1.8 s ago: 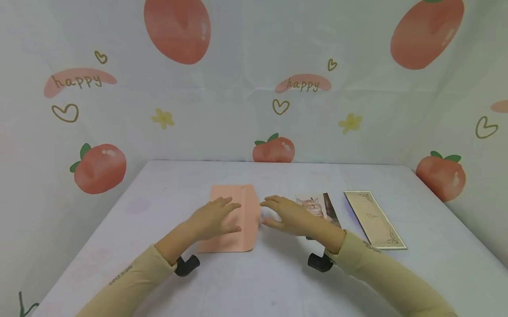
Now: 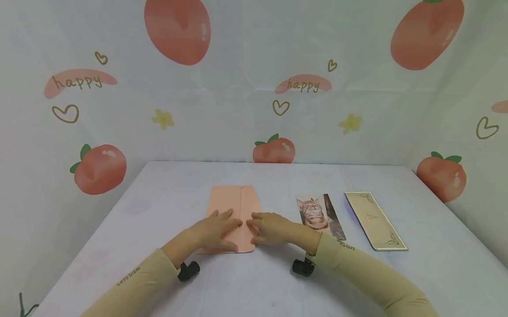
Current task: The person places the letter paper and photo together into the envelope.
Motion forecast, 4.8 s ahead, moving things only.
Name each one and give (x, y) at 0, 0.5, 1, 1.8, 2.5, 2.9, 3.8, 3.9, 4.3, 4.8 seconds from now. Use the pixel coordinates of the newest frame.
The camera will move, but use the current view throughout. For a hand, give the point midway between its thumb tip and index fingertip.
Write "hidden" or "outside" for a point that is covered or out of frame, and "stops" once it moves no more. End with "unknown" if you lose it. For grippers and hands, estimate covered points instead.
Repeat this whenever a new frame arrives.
right hand: (247, 234) (247, 234) (247, 233) (250, 227) (282, 213) (311, 207) (334, 215) (334, 216) (334, 217) (335, 213)

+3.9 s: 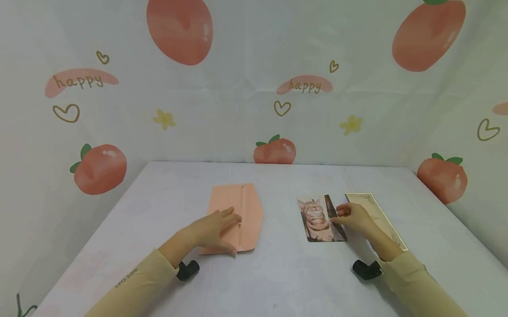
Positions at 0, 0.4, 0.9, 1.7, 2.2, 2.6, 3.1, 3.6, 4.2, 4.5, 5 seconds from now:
cat photo: (321, 217) (321, 217) (321, 215) (319, 210) (314, 207) (307, 206) (301, 205) (293, 205) (283, 207) (279, 208) (274, 210)
right hand: (335, 217) (335, 218) (336, 214) (335, 206) (328, 202) (321, 200) (316, 198) (308, 198) (297, 200) (293, 200) (287, 200)

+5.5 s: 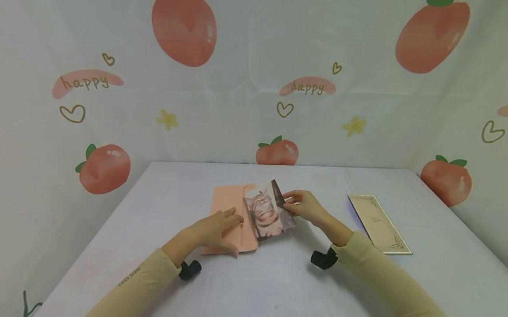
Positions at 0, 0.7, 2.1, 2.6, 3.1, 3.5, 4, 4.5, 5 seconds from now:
cat photo: (269, 211) (264, 212) (255, 212) (250, 213) (248, 213) stops
right hand: (282, 203) (277, 204) (269, 205) (264, 206) (261, 205) (259, 206) (256, 208) (254, 209) (252, 210)

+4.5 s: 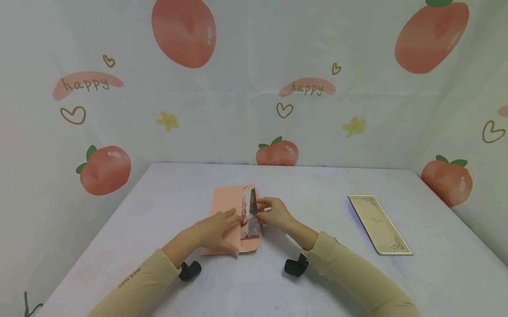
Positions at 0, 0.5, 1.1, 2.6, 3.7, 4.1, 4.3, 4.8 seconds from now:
right hand: (254, 210) (252, 211) (250, 213) (243, 212) (241, 213) (246, 212) (253, 211) (282, 208)

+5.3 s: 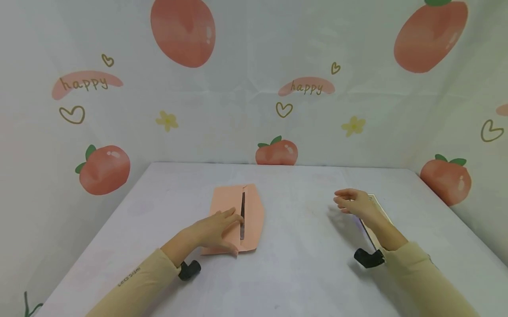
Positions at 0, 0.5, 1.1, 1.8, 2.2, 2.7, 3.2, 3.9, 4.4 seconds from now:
beige letter paper with ornate border: (378, 221) (378, 221) (378, 221) (378, 222) (377, 219) (374, 216) (364, 210) (349, 206) (339, 204)
right hand: (333, 197) (372, 203) (383, 213) (384, 218) (385, 213) (384, 207) (375, 202) (358, 198) (349, 195)

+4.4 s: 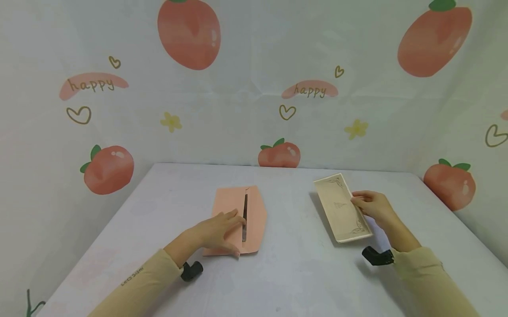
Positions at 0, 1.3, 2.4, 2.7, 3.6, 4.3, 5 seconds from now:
beige letter paper with ornate border: (342, 207) (325, 207) (303, 207) (298, 208) (285, 210) (276, 214) (269, 215)
right hand: (352, 198) (332, 194) (312, 195) (307, 196) (294, 199) (284, 202) (278, 204)

